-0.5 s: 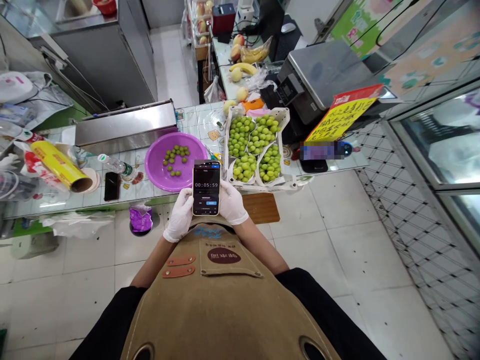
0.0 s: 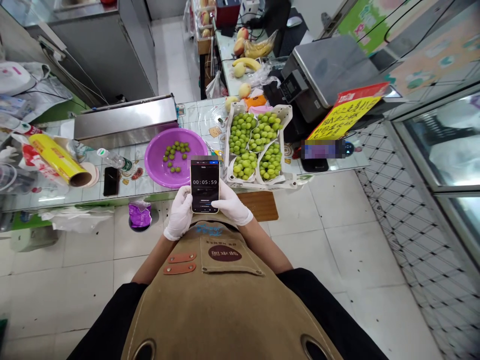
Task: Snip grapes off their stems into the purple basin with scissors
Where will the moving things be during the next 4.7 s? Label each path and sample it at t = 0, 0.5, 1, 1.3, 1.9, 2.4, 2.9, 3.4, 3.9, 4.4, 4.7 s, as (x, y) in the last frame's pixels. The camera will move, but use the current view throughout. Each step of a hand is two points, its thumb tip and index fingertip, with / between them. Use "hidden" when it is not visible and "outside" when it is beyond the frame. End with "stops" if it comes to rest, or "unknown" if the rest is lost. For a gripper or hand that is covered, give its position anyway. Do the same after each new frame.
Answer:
smartphone in a pale case: (205, 186) (204, 189) (189, 190) (182, 191) (164, 198) (159, 203) (166, 195) (173, 179) (137, 195) (129, 189) (125, 186)
green and yellow scissors: (215, 154) (215, 154) (215, 154) (215, 154) (215, 154) (215, 154) (215, 154) (215, 154) (215, 154) (213, 147) (212, 142)
left hand: (192, 192)/(194, 191) (192, 197)/(193, 197) (178, 198)/(182, 196) (171, 199)/(177, 197) (151, 206)/(160, 203) (146, 210)/(156, 208) (156, 201)/(161, 201) (164, 188)/(166, 190) (135, 200)/(136, 205) unknown
right hand: (209, 202)/(203, 178) (207, 173)/(205, 169) (195, 190)/(194, 176) (187, 191)/(187, 177) (178, 186)/(173, 185) (173, 193)/(169, 191) (177, 185)/(174, 185) (181, 169)/(175, 171) unknown

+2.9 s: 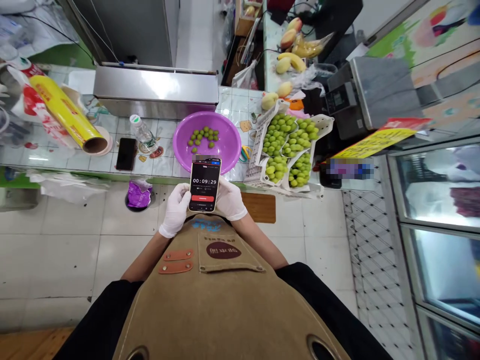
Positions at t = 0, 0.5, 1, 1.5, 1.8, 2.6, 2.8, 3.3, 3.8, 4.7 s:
smartphone in a pale case: (204, 184) (213, 170) (158, 178) (146, 169) (140, 164) stops
green and yellow scissors: (245, 154) (245, 154) (245, 154) (245, 143) (246, 136) (362, 188) (370, 192) (333, 180) (306, 182) (327, 177)
bunch of green grapes: (275, 169) (275, 169) (275, 169) (275, 169) (275, 169) (275, 169) (275, 169) (275, 169) (275, 167) (299, 164)
white paper grape wrapper: (273, 184) (273, 184) (273, 184) (273, 184) (273, 184) (273, 184) (273, 184) (273, 184) (271, 180) (287, 159)
left hand: (191, 189)/(192, 188) (203, 176)/(199, 178) (156, 182)/(153, 186) unknown
right hand: (215, 175)/(212, 175) (224, 159)/(216, 160) unknown

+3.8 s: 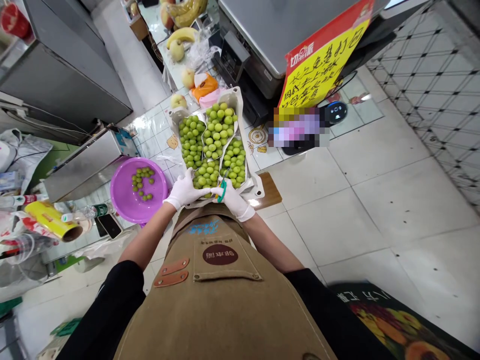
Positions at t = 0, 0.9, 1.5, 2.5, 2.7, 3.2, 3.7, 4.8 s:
green and yellow scissors: (222, 189) (224, 184) (208, 181) (222, 173) (233, 171) (251, 163) (173, 168) (101, 208)
bunch of green grapes: (206, 176) (209, 173) (204, 181) (214, 172) (217, 170) (219, 154) (155, 172) hidden
white paper grape wrapper: (204, 194) (198, 173) (193, 182) (201, 189) stops
left hand: (210, 191)/(192, 171) (205, 173)/(192, 170) (192, 189)/(193, 178) (210, 173)/(210, 176) (216, 170)/(212, 177) (204, 123)/(196, 146) (110, 174)/(139, 157) unknown
right hand: (209, 189)/(216, 180) (212, 187)/(218, 174) (203, 188)/(209, 168) (214, 172)/(224, 157) (224, 169)/(235, 156) (255, 129)/(227, 124) (173, 148)/(162, 151) (119, 193)/(114, 213)

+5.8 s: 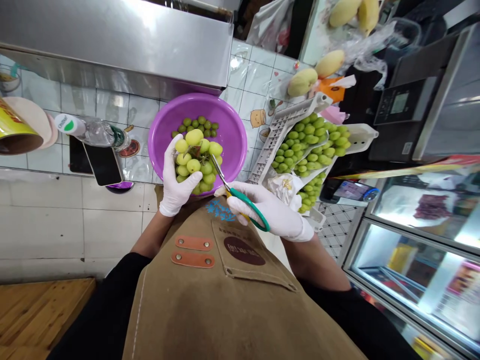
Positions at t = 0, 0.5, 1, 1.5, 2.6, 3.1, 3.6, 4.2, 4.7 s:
green and yellow scissors: (229, 190) (230, 190) (238, 192) (233, 188) (239, 193) (241, 191) (241, 194) (242, 195) (251, 202)
bunch of green grapes: (197, 160) (199, 162) (198, 163) (197, 163) (199, 171) (202, 172) (200, 168) (198, 168) (192, 174)
left hand: (201, 174)/(181, 135) (205, 179)/(183, 140) (203, 178)/(182, 139) (202, 183)/(178, 143) (176, 167)/(190, 149) (182, 171)/(194, 151) (190, 177)/(187, 141) (175, 172)/(189, 147) (179, 174)/(201, 156)
right hand: (220, 205)/(217, 200) (215, 202)/(232, 207) (237, 185)/(222, 207) (226, 179)/(221, 201) (229, 209)/(240, 212) (231, 207)/(256, 209) (236, 194)/(229, 213) (236, 196)/(231, 213) (251, 204)/(239, 226)

